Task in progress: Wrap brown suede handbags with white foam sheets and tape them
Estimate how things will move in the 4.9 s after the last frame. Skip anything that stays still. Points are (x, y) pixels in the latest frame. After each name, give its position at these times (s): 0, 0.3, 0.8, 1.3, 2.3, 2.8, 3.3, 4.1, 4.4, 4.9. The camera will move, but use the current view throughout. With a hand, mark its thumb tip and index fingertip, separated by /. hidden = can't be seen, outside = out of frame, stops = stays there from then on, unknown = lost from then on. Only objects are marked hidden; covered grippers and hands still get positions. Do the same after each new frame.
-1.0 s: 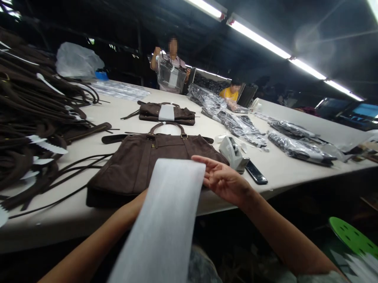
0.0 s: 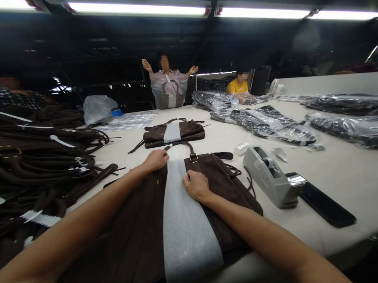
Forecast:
white foam sheet: (186, 220) (183, 217) (184, 215) (184, 222) (190, 222) (190, 225) (192, 238) (175, 231) (170, 231) (183, 219)
left hand: (171, 158)/(168, 159) (174, 153)/(169, 152) (178, 144)/(176, 146) (181, 161)/(183, 162) (173, 179)/(180, 174) unknown
right hand: (185, 178)/(187, 181) (188, 176)/(189, 180) (186, 176)/(188, 177) (190, 176)/(190, 175) (188, 182)/(195, 184) (194, 174)/(190, 174) (178, 205)/(186, 203) (179, 208)/(184, 206) (177, 217)/(185, 215) (184, 183)/(193, 188)

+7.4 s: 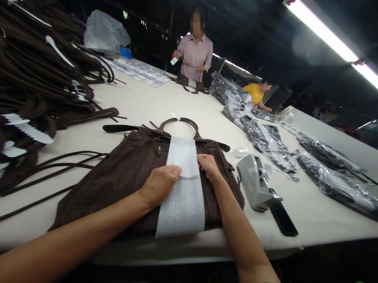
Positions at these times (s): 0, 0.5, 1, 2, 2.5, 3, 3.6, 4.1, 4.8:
piece of clear tape: hidden hidden hidden hidden hidden hidden (271, 187) (282, 198) (251, 194)
left hand: (171, 173)/(181, 171) (176, 174)/(185, 172) (174, 177)/(182, 177) (185, 169)/(179, 168) (184, 169)/(185, 159) (180, 171)/(187, 162) (179, 172)/(186, 166) (177, 171)/(186, 165) (186, 173)/(190, 169)
right hand: (194, 155)/(196, 161) (193, 158)/(194, 161) (194, 158)/(194, 161) (173, 158)/(171, 146) (185, 162)/(178, 150) (264, 192)/(254, 186) (270, 185)/(270, 187) (288, 200)/(286, 208) (256, 196)/(252, 197)

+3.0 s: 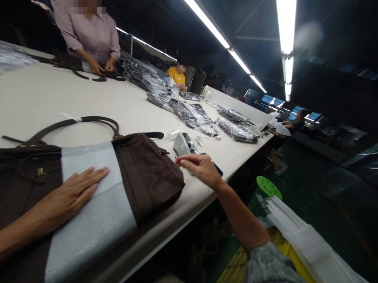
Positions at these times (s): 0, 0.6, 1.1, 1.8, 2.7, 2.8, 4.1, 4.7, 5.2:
piece of clear tape: hidden (198, 153) (203, 158) (174, 168) (110, 185) (110, 185) (112, 188) stops
piece of clear tape: hidden hidden hidden hidden hidden hidden (200, 154) (199, 155) (202, 164)
left hand: (94, 187)/(107, 172) (93, 189)/(107, 176) (92, 190)/(106, 176) (96, 187)/(111, 178) (96, 188)/(113, 180) (97, 188)/(113, 179) (95, 187)/(103, 175) stops
right hand: (181, 161)/(176, 160) (196, 152)/(198, 154) (205, 157)/(208, 163) (175, 168)/(176, 170) (101, 193)/(118, 181) (102, 193)/(121, 182) (200, 148)/(201, 153) (199, 151)/(202, 155) (203, 163)/(204, 168)

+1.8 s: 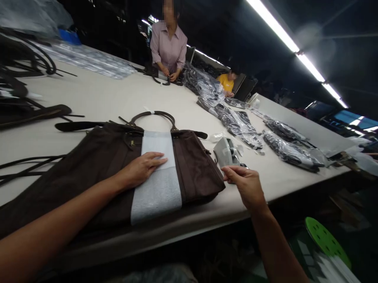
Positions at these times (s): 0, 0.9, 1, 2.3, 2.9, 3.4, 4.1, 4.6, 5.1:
piece of clear tape: (221, 168) (167, 165) (167, 165) stops
piece of clear tape: hidden hidden hidden (243, 163) (243, 163) (245, 174) (177, 173) (153, 166) (157, 166)
left hand: (161, 163)/(167, 159) (159, 163)/(168, 161) (159, 164)/(168, 161) (159, 162)/(162, 155) (157, 163)/(161, 155) (157, 163)/(162, 155) (157, 164)/(162, 157) (156, 164)/(161, 157) (154, 164)/(161, 156)
right hand: (224, 169)/(222, 171) (162, 168)/(173, 163) (163, 169)/(175, 165) (245, 157)/(244, 162) (245, 160)/(247, 164) (246, 173)/(246, 179) (180, 172)/(181, 176) (153, 166)/(154, 170) (152, 169)/(165, 152)

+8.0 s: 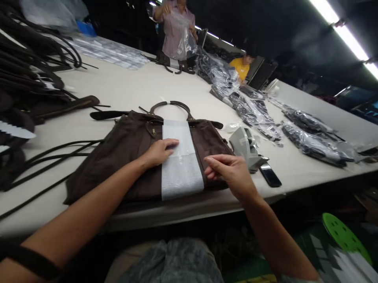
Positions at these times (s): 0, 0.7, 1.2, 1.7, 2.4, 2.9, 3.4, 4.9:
brown suede handbag: (162, 159) (162, 159) (162, 159) (162, 159) (157, 157) (161, 149) (140, 88) (144, 155)
white foam sheet: (180, 160) (180, 160) (180, 160) (180, 160) (181, 155) (183, 144) (184, 103) (152, 157)
piece of clear tape: (203, 160) (169, 152) (172, 153) (172, 156) hidden hidden hidden hidden
left hand: (173, 151)/(180, 143) (166, 152)/(176, 142) (171, 151)/(176, 142) (172, 153)/(176, 144) (191, 192)/(194, 162) (189, 162)/(200, 142) (159, 113)/(135, 102) (153, 182)/(154, 175)
right hand: (207, 159)/(205, 161) (170, 155)/(172, 148) (168, 158)/(177, 141) (175, 179)/(180, 153) (250, 165)/(236, 167) (243, 120)/(248, 122) unknown

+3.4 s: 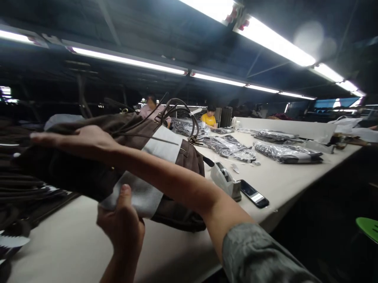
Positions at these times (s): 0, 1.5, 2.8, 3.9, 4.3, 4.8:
brown suede handbag: (124, 169) (134, 223) (146, 213) (121, 218) (119, 222) (120, 226)
white foam sheet: (148, 171) (139, 221) (164, 185) (130, 218) (126, 220) (122, 224)
left hand: (129, 184)/(118, 182) (140, 248)/(142, 240) (186, 199)/(177, 198) (182, 215)/(184, 219) (181, 229)/(186, 217) (181, 278)/(190, 256)
right hand: (59, 129)/(61, 146) (210, 192)/(209, 199) (191, 200)/(190, 201) (188, 182)/(183, 195) (189, 185)/(188, 189) (191, 193)/(193, 198)

